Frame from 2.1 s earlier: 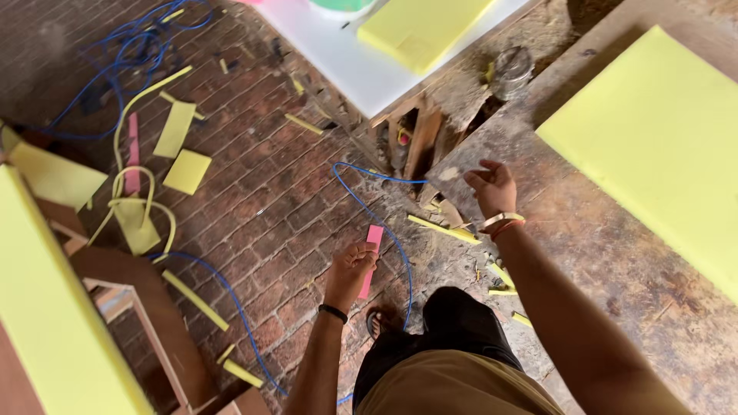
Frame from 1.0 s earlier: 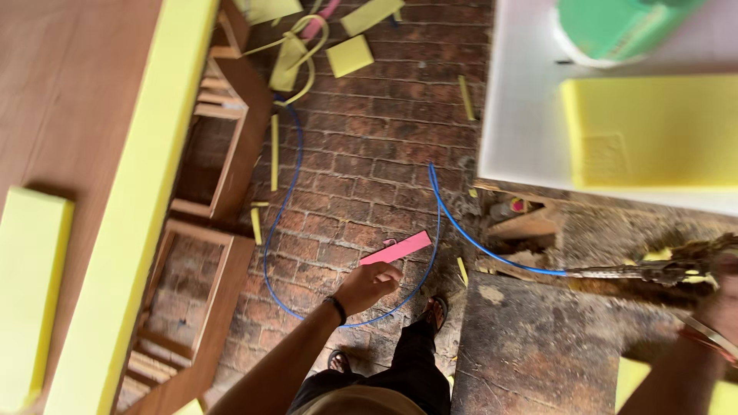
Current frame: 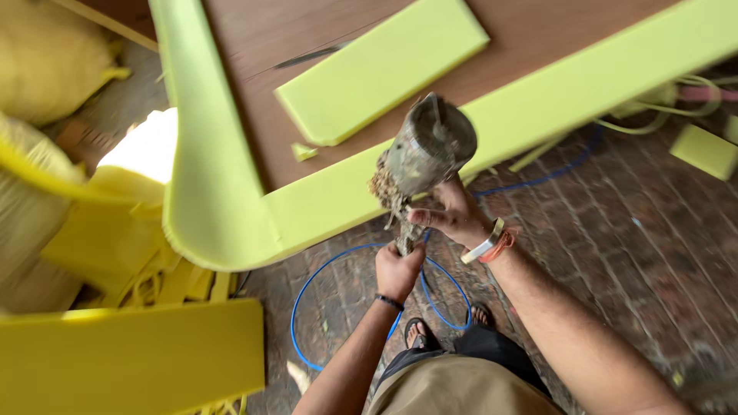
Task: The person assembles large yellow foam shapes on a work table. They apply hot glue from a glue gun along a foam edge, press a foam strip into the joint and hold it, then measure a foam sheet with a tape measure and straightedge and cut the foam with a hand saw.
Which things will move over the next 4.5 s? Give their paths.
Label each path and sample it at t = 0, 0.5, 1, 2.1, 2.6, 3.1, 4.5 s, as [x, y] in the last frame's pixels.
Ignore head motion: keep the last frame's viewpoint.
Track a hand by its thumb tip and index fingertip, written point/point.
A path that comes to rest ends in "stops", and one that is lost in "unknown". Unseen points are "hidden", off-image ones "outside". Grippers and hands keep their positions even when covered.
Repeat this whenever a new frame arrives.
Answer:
metal glue spray gun with blue hose: [417, 161] [299, 102] [257, 93] [244, 91] [245, 104] [231, 137] [227, 127]
left hand: [420, 245]/[416, 259] [348, 185]/[345, 191] [285, 198]/[284, 196] [267, 189]/[261, 182] [240, 212]/[238, 215] [238, 223]/[234, 227] [231, 222]/[229, 226]
right hand: [415, 218]/[408, 167] [307, 171]/[307, 142] [292, 146]/[286, 134] [280, 131]/[274, 124] [283, 142]/[280, 141] [273, 163]/[272, 165] [265, 159]/[263, 159]

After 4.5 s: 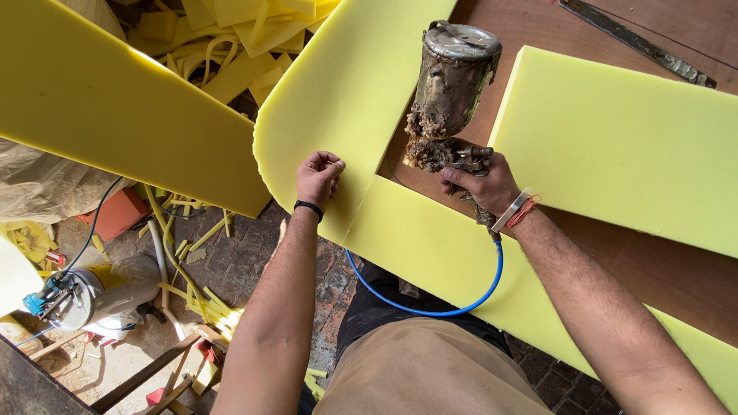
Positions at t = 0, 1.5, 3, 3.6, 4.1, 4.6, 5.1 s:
metal glue spray gun with blue hose: [449, 101] [622, 385] outside outside hidden hidden hidden
left hand: [342, 162]/[337, 162] [420, 245]/[417, 246] outside outside outside [466, 272]/[472, 272] [425, 227]/[428, 227]
right hand: [445, 171]/[442, 159] [522, 357]/[546, 349] outside outside outside [515, 288]/[514, 282] [489, 204]/[489, 199]

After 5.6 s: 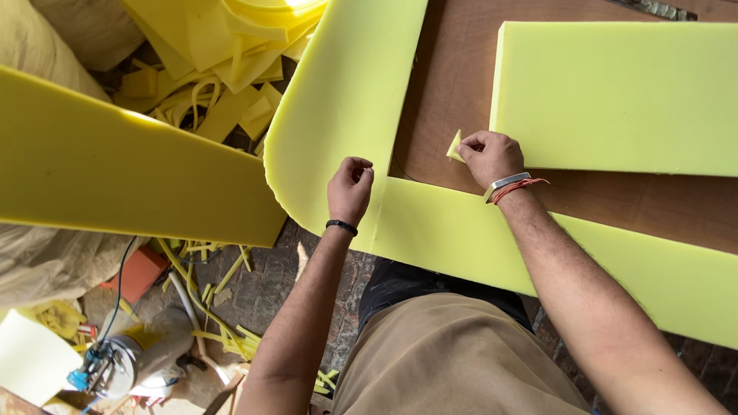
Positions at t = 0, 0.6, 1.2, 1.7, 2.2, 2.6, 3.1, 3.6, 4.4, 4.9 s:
small yellow foam wedge: [457, 148] [396, 172] [394, 173] [397, 176] [401, 179] [400, 184] [398, 182] [396, 187] [392, 197] [392, 190]
left hand: [369, 170]/[367, 168] [380, 164]/[367, 147] [377, 165]/[364, 147] [371, 165]/[366, 148] [404, 180]/[370, 141] [401, 172]/[371, 136] [383, 175]/[369, 149] [380, 180]/[368, 149] [383, 183]/[374, 156] [384, 188]/[375, 160]
right hand: [458, 149]/[462, 150] [399, 171]/[405, 172] [392, 175]/[401, 175] [394, 169]/[400, 170] [415, 182]/[418, 181] [417, 196]/[420, 194] [422, 191]/[422, 172] [386, 218]/[397, 172] [389, 213]/[401, 175] [393, 211]/[408, 182]

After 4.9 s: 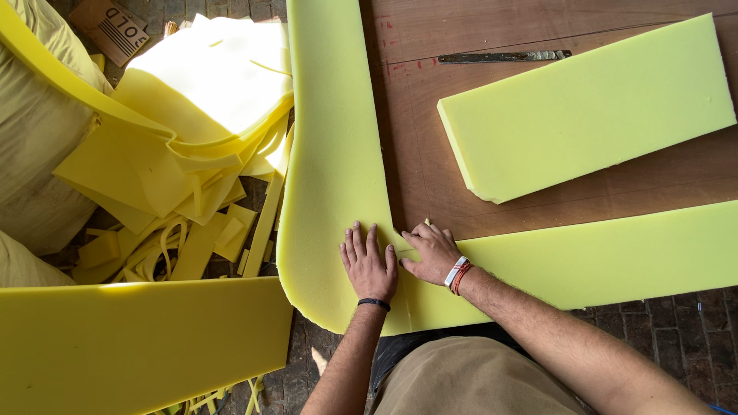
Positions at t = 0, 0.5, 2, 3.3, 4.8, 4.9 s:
left hand: [389, 247]/[371, 225] [388, 246]/[368, 225] [482, 284]/[475, 255] [420, 275]/[419, 241] [416, 261]/[401, 222] [412, 261]/[396, 221]
right hand: [405, 264]/[406, 234] [430, 263]/[435, 230] [532, 263]/[553, 220] [422, 285]/[440, 236] [447, 206]/[455, 202] [453, 171]/[449, 178]

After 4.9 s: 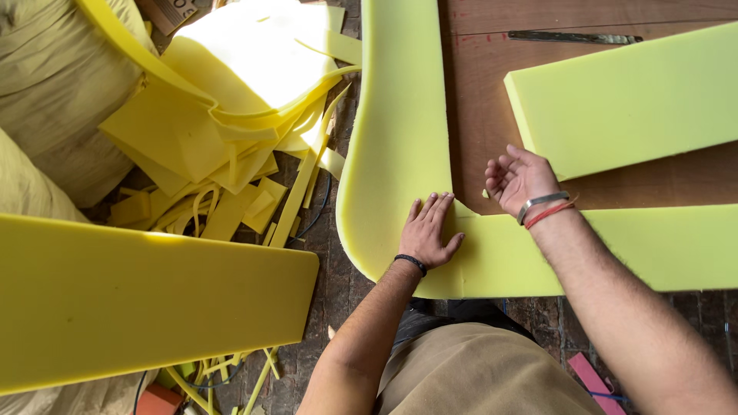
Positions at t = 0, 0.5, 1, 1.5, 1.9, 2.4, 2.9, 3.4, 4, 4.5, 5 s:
left hand: [459, 235]/[447, 194] [443, 220]/[433, 185] [436, 215]/[428, 187] [434, 215]/[429, 188] [433, 214]/[417, 179] [433, 213]/[419, 180] [439, 216]/[413, 181] [446, 221]/[421, 185] [479, 240]/[478, 199] [473, 241]/[469, 206] [473, 244]/[468, 212]
right hand: [515, 145]/[506, 154] [446, 169]/[451, 137] [448, 147]/[451, 149] [430, 169]/[428, 148] [423, 179]/[428, 150] [436, 161]/[457, 136] [581, 98]/[558, 115] [494, 201]/[522, 182] [514, 210]/[541, 201] [487, 231]/[508, 214] [486, 236]/[505, 215]

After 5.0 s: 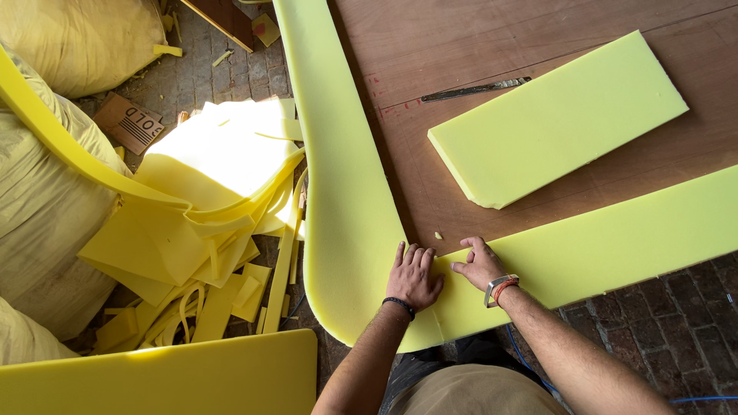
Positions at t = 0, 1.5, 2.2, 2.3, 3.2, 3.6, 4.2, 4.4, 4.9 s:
rectangular yellow foam block with cut corner: [558, 120] [558, 120] [558, 120] [558, 120] [558, 120] [558, 120] [545, 113] [544, 111] [568, 150]
left hand: [440, 278]/[429, 250] [402, 261]/[385, 245] [402, 262]/[386, 248] [401, 262]/[386, 248] [393, 237]/[377, 229] [403, 245]/[378, 236] [439, 235]/[421, 226] [452, 218]/[438, 219] [430, 184]/[423, 180]
right hand: [453, 267]/[465, 243] [346, 259]/[331, 239] [415, 253]/[418, 244] [418, 258]/[422, 250] [443, 256]/[443, 251] [542, 210]/[550, 204] [543, 154]/[536, 165] [537, 147]/[527, 157] [534, 208]/[523, 215]

